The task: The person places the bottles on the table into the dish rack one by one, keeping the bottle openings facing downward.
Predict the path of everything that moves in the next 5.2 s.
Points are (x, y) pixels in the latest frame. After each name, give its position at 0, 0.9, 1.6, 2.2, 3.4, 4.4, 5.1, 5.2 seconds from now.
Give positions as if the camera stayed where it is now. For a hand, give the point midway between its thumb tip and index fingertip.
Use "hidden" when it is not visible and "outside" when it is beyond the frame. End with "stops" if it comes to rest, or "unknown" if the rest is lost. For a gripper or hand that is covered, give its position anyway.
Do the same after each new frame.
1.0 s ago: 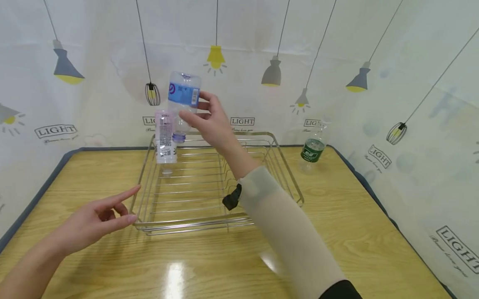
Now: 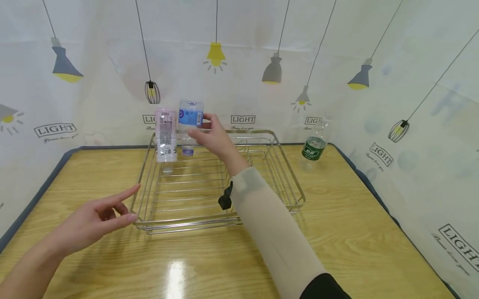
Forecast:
small clear plastic bottle with blue label: (190, 126) (189, 142) (188, 147) stops
right hand: (197, 124) (196, 139) (197, 143) (197, 142) (198, 140) (201, 116) (227, 96) (238, 101)

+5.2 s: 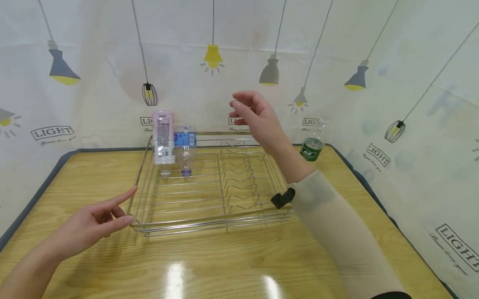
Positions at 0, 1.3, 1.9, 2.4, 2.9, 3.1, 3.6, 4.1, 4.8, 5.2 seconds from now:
clear plastic bottle with green label: (313, 146) (313, 146) (313, 146) (313, 146) (312, 146) (313, 146) (318, 136) (307, 123) (252, 142) (230, 151)
left hand: (140, 200) (140, 199) (141, 199) (140, 199) (141, 199) (140, 199) (140, 199) (141, 192) (183, 175) (209, 150)
right hand: (235, 103) (321, 132) (325, 136) (317, 134) (314, 136) (313, 136) (320, 125) (311, 114) (254, 134) (233, 141)

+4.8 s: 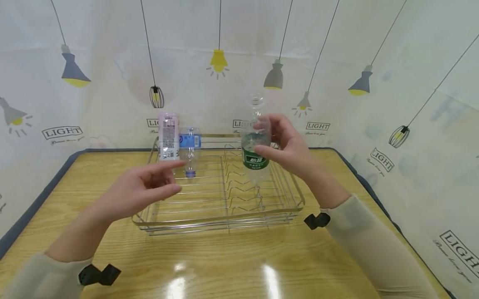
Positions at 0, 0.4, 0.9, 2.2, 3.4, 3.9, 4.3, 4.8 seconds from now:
clear plastic bottle with green label: (256, 144) (235, 153) (226, 161) (212, 160) (211, 170) (205, 157) (210, 155) (212, 153)
left hand: (188, 175) (213, 151) (223, 148) (192, 158) (204, 172) (199, 161) (205, 158) (210, 159)
right hand: (257, 136) (237, 143) (230, 153) (239, 161) (239, 161) (244, 148) (231, 150) (220, 148)

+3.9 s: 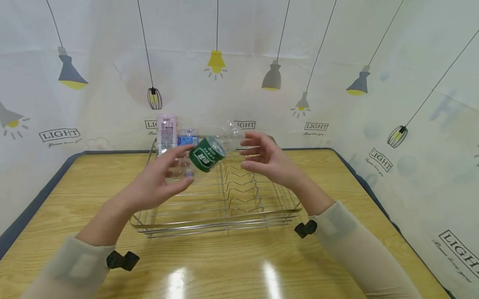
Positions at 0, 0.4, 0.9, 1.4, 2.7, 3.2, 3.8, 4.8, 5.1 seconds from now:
clear plastic bottle with green label: (203, 159) (208, 156) (210, 155) (212, 156) (216, 129) (205, 118) (200, 112) (208, 128) (208, 133)
left hand: (198, 162) (203, 159) (208, 160) (207, 161) (147, 203) stops
right hand: (242, 149) (229, 151) (218, 149) (218, 150) (222, 126) (213, 114) (207, 109) (214, 123) (213, 129)

